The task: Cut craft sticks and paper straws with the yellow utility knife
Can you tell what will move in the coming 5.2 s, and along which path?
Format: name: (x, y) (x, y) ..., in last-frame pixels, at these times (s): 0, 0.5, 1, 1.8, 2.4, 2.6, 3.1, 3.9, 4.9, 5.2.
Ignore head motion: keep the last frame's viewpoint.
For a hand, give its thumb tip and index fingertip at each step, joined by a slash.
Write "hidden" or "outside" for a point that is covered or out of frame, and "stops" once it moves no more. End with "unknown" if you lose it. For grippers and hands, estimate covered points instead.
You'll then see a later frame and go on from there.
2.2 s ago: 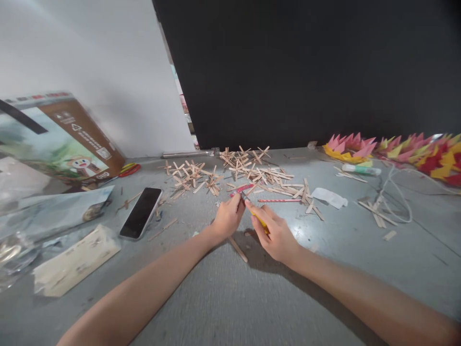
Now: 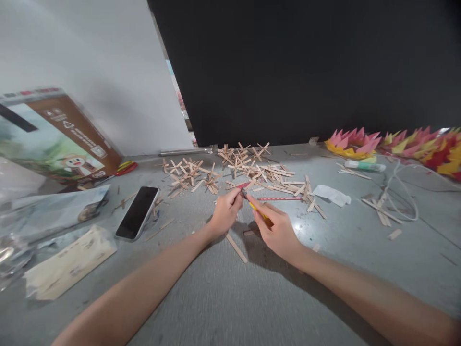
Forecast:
yellow utility knife: (256, 210) (261, 207) (277, 193) (270, 196) (273, 194) (271, 195) (276, 193) (255, 207) (257, 205) (258, 205)
wooden craft stick: (240, 195) (239, 193) (252, 191) (253, 200) (253, 194) (253, 197) (257, 198) (240, 187) (242, 191) (242, 194)
left hand: (240, 195)/(237, 206) (240, 190)/(243, 198) (247, 194)/(248, 194) (253, 201)/(250, 203) (247, 193)/(243, 198) (250, 197)/(246, 202) (252, 201)/(253, 206) (238, 196)/(242, 197) (239, 198)/(239, 208) (240, 198)/(241, 209)
right hand: (257, 214)/(248, 197) (261, 211)/(254, 193) (264, 194)/(268, 193) (259, 199)/(261, 204) (262, 196)/(264, 201) (260, 198)/(261, 201) (264, 194)/(266, 199) (256, 215)/(246, 200) (258, 211)/(250, 202) (258, 210)/(249, 202)

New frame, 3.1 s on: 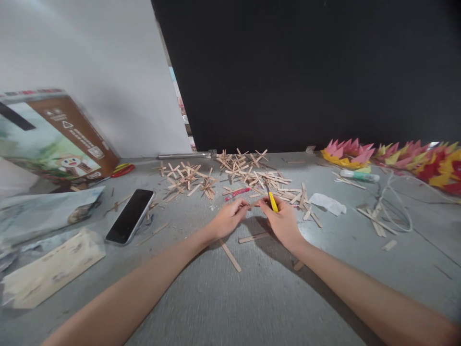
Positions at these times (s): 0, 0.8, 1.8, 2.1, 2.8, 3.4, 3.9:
yellow utility knife: (272, 200) (250, 214) stops
wooden craft stick: (253, 205) (236, 193) (238, 197) stops
left hand: (248, 207)/(249, 213) (235, 201)/(238, 203) (235, 204)/(235, 215) stops
right hand: (261, 201)/(262, 206) (252, 222)/(242, 206) (254, 217)/(246, 208) stops

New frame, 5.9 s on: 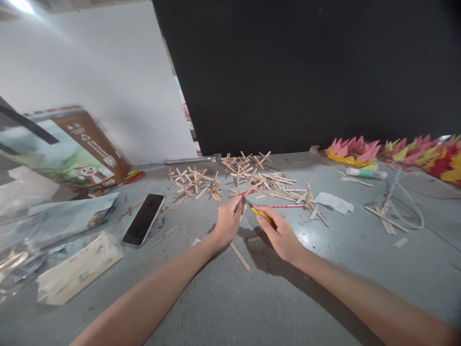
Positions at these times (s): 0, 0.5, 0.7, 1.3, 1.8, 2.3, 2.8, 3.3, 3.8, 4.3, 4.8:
yellow utility knife: (259, 212) (260, 212) (261, 212) (261, 212) (267, 209) (268, 209) (265, 208) (265, 217) (265, 218) (262, 210) (260, 210)
left hand: (241, 202)/(241, 212) (241, 204)/(240, 214) (243, 206)/(241, 216) (244, 206)/(241, 214) (244, 198)/(246, 205) (244, 195)/(240, 198) (245, 197)/(241, 200) (245, 199)/(242, 203) (245, 198)/(245, 197) (240, 193)/(242, 201) (242, 198)/(245, 204)
right hand: (259, 217)/(252, 210) (260, 215)/(252, 209) (261, 215)/(253, 209) (263, 218)/(254, 206) (267, 215)/(260, 203) (264, 212)/(260, 205) (263, 210)/(259, 209) (262, 211)/(256, 199) (263, 211)/(252, 202) stops

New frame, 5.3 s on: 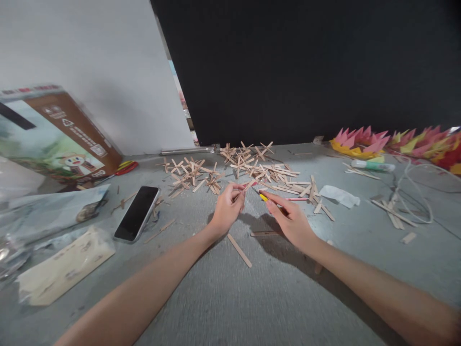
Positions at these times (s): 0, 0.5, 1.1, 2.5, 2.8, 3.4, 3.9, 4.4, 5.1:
yellow utility knife: (267, 199) (275, 199) (276, 201) (277, 201) (275, 201) stops
wooden craft stick: (246, 188) (245, 190) (252, 200) (251, 191) (256, 191) (258, 193) stops
left hand: (247, 191)/(246, 192) (247, 192)/(245, 194) (259, 197)/(257, 204) (258, 199)/(250, 204) (257, 198)/(255, 205) (256, 197)/(257, 206) (256, 198)/(257, 205) (256, 200)/(257, 209) (257, 200)/(255, 212)
right hand: (268, 203)/(260, 194) (270, 202)/(266, 191) (267, 202)/(268, 208) (276, 202)/(268, 199) (273, 206)/(265, 193) (275, 205)/(266, 196) stops

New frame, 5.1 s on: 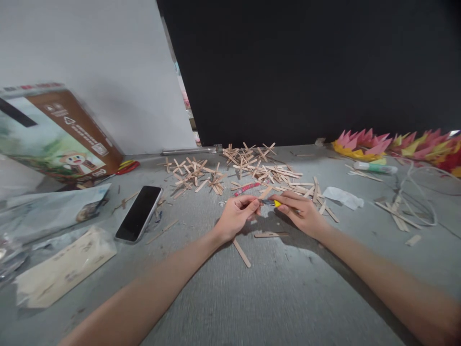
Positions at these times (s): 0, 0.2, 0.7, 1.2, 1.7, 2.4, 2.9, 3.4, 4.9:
left hand: (262, 200)/(260, 212) (264, 203)/(260, 216) (266, 206)/(263, 215) (265, 205)/(263, 216) (266, 205)/(263, 217) (267, 206)/(264, 218) (267, 204)/(265, 217) (265, 204)/(265, 214) (268, 207)/(266, 220)

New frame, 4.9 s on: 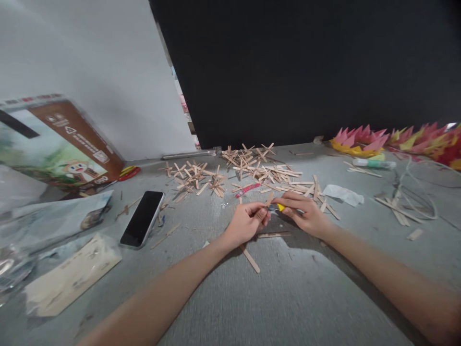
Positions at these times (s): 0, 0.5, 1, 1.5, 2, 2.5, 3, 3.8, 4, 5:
wooden craft stick: (268, 204) (266, 196) (258, 191) stops
left hand: (270, 207)/(268, 220) (266, 203)/(267, 214) (259, 197)/(261, 202) (258, 196)/(255, 202) (259, 198)/(257, 199) (258, 197)/(256, 201) (258, 197)/(256, 202) (258, 196)/(256, 197) (259, 197)/(258, 198) (260, 197)/(261, 209)

